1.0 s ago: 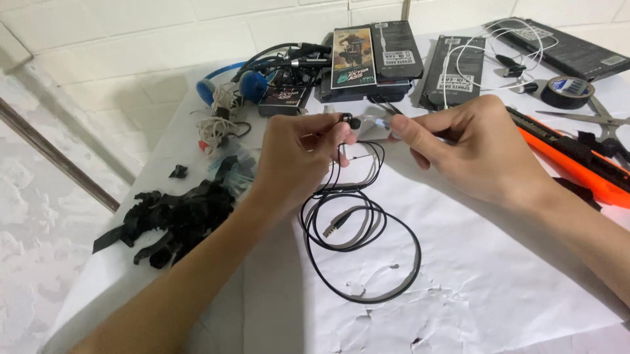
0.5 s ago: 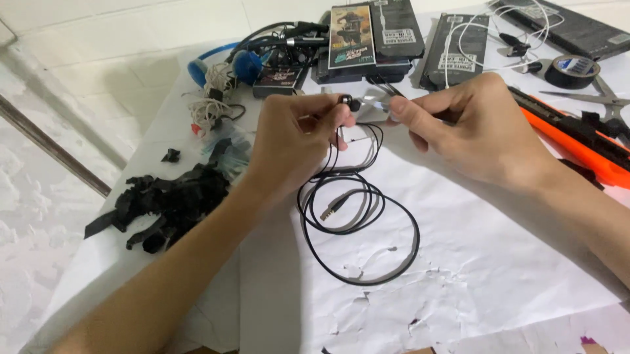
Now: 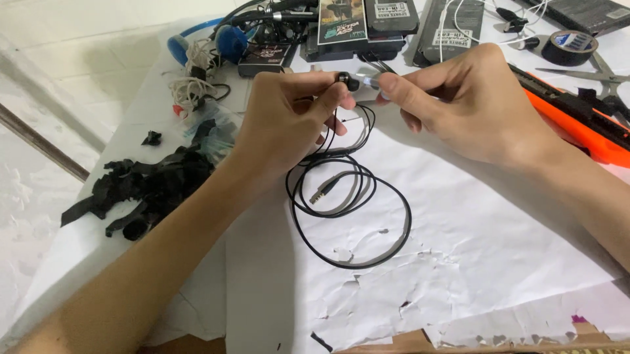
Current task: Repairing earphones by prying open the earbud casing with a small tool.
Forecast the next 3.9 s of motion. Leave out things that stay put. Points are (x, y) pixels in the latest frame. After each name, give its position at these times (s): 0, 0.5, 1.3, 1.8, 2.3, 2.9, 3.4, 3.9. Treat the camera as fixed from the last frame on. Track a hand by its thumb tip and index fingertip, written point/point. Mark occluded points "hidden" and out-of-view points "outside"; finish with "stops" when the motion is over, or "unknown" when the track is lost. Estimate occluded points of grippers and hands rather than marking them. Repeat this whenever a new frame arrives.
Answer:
light blue pry tool: (408, 89) (410, 95) (411, 91) (424, 69) (414, 93) (400, 105) (406, 102) (410, 93)
left hand: (343, 87)/(355, 97) (342, 79)/(353, 94) (351, 80)/(353, 82) (350, 89)/(349, 72) (347, 81)/(351, 92) (340, 97)/(352, 88) (352, 102)/(364, 87) (349, 97)/(360, 85)
right hand: (381, 79)/(422, 133) (376, 87)/(391, 124) (380, 88)/(380, 90) (390, 74)/(382, 74) (378, 89)/(373, 91) (371, 110)/(364, 90) (369, 112)/(377, 89) (376, 96)/(387, 80)

